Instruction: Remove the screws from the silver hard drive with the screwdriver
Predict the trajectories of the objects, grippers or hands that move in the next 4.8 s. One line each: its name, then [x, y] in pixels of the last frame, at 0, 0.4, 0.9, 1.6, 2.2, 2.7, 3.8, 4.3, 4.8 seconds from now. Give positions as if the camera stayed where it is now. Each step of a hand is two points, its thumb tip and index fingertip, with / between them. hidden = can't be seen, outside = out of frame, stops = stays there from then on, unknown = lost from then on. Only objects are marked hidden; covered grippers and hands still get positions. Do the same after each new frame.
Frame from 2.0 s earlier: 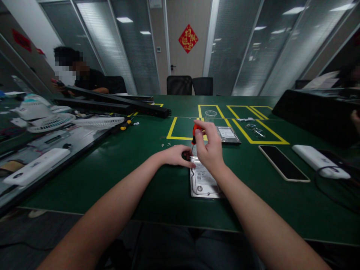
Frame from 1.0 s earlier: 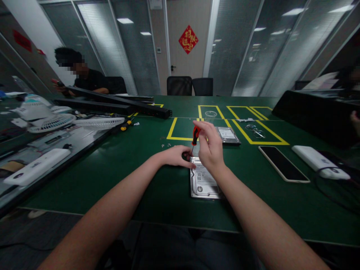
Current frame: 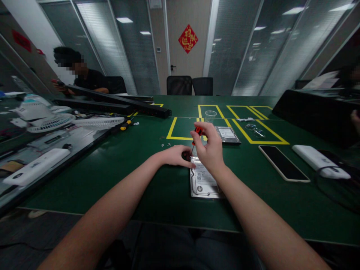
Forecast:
right hand: [194, 133]/[193, 126] [200, 133]/[192, 123] [201, 132]/[192, 123] [199, 131]/[195, 123] [195, 132]/[192, 123] [198, 132]/[192, 123] [201, 131]/[192, 123] [197, 131]/[196, 124] [198, 131]/[193, 124]

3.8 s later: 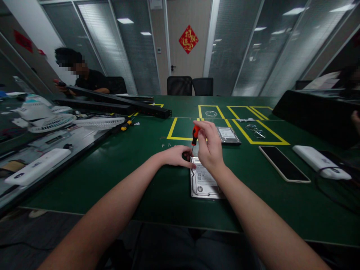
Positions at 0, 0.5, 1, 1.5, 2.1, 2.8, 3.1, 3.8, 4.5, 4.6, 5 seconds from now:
right hand: [201, 132]/[193, 124] [197, 132]/[197, 124] [198, 132]/[194, 124] [199, 132]/[193, 124] [194, 133]/[193, 126] [200, 133]/[191, 123] [198, 131]/[193, 123] [194, 134]/[193, 126] stops

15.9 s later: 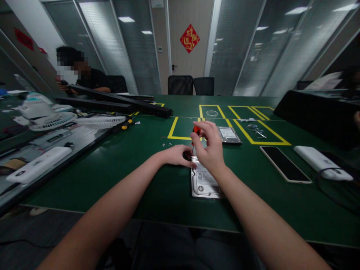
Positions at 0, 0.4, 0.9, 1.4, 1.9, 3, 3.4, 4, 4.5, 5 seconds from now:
right hand: [194, 134]/[192, 124] [201, 132]/[193, 123] [197, 133]/[195, 124] [195, 132]/[198, 125] [195, 133]/[197, 125] [203, 132]/[194, 122] [202, 131]/[195, 122] [199, 132]/[196, 123] [195, 133]/[195, 123] [204, 131]/[193, 123]

